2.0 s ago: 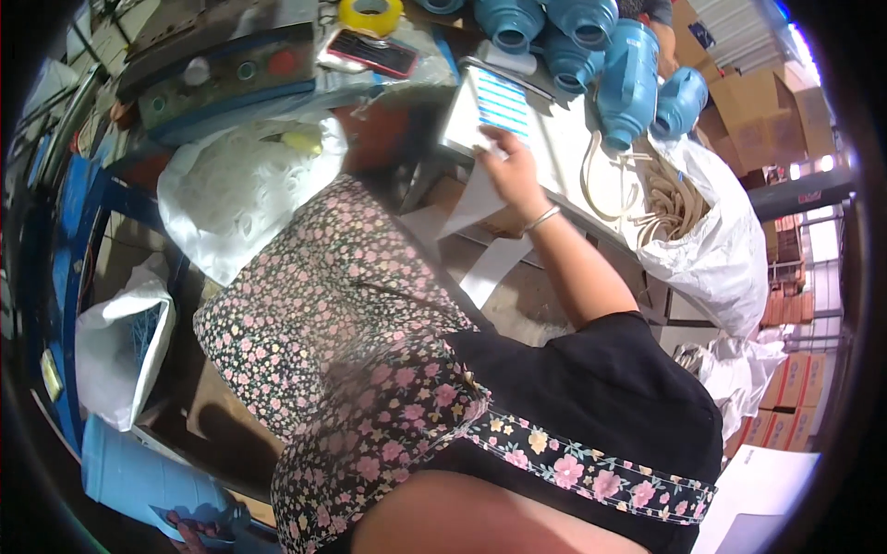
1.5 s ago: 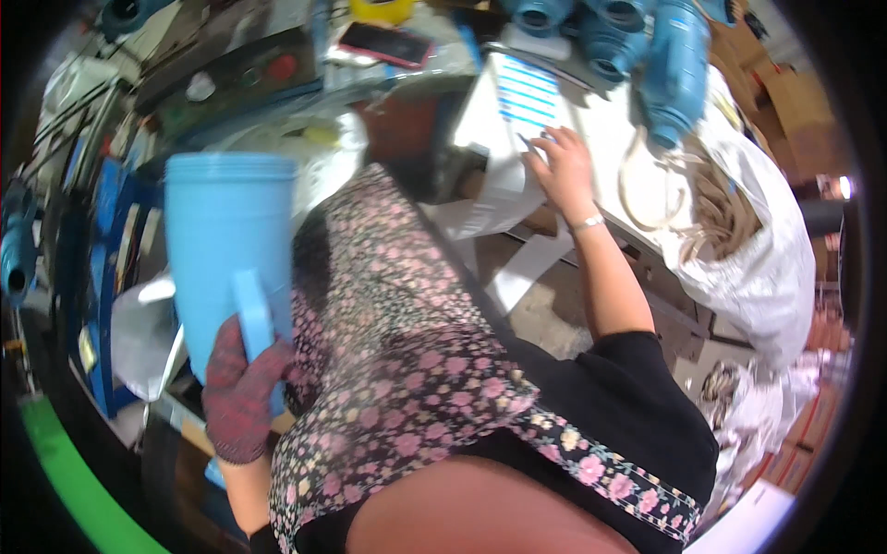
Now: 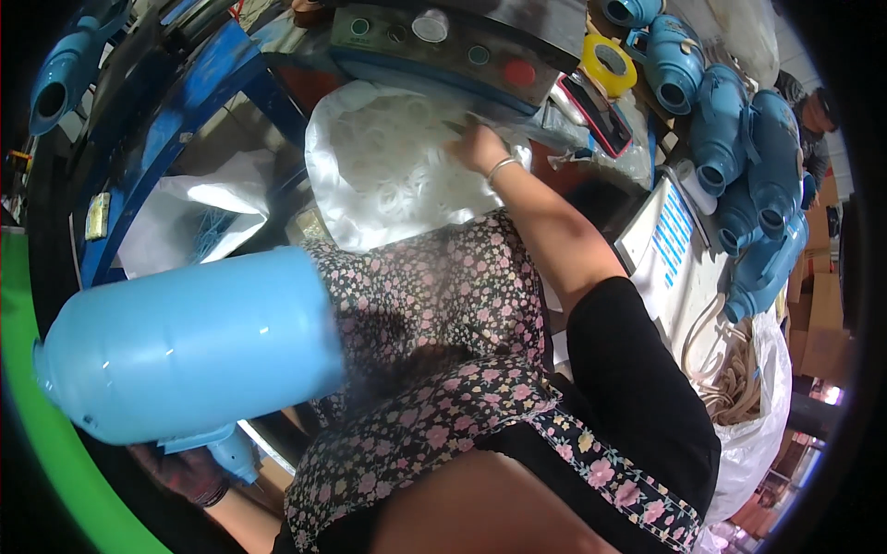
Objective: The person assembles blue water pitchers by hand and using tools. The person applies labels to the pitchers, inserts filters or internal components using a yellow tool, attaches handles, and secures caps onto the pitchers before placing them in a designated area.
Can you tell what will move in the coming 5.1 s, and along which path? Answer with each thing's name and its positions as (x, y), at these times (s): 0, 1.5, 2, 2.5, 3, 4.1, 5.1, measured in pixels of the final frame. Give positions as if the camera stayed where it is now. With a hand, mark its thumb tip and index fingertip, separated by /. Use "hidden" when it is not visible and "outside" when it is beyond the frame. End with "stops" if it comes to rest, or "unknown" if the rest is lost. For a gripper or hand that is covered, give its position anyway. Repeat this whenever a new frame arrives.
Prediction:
blue plastic pitcher: (194, 346) (228, 301) (187, 259) (141, 292) (231, 269) (519, 482) (509, 475)
yellow-handled knife: (460, 129) (436, 305) (307, 220) (449, 153) hidden (442, 156) (442, 156)
left hand: (146, 445)/(124, 425) (233, 382)/(204, 369) (165, 344)/(140, 331) (128, 370)/(105, 361) (200, 429)/(186, 391) (496, 537)/(545, 508) (482, 491)/(495, 445)
right hand: (442, 142)/(454, 125) (454, 330)/(426, 305) (362, 213)/(321, 205) (436, 197)/(443, 195) (433, 147)/(417, 141) (575, 475)/(566, 469) (540, 474)/(564, 427)

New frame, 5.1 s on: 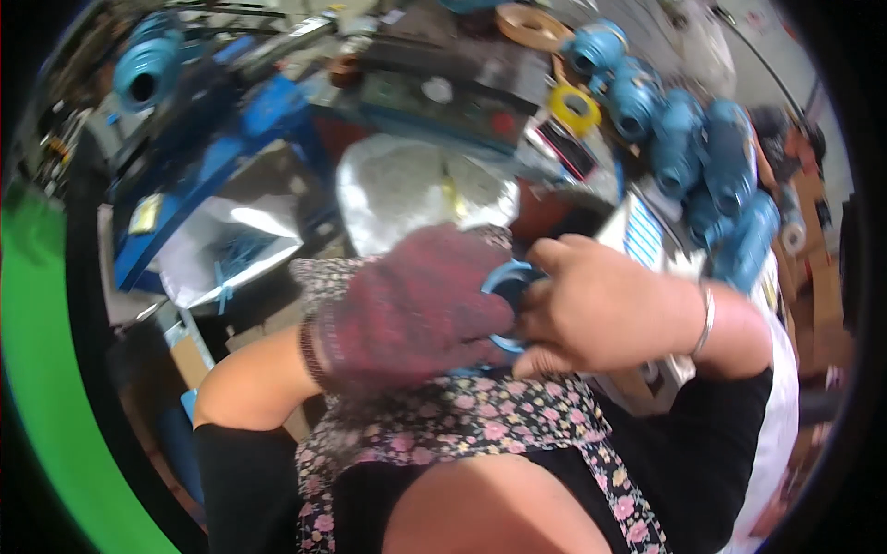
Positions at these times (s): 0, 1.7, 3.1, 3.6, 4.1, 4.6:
blue plastic pitcher: (510, 307) (158, 317) (84, 108) stops
blue plastic pitcher with small label: (148, 64) (146, 95) (683, 242) (634, 205) (603, 207) (610, 213)
left hand: (495, 354)/(500, 312) (134, 398)/(136, 379) (480, 18)/outside (472, 44)/(444, 7) (491, 23)/(463, 7) outside
right hand: (536, 365)/(548, 331) (168, 98)/(185, 104) (666, 340)/(650, 312) (643, 316)/(611, 286) (633, 317)/(602, 291) (630, 322)/(603, 296)

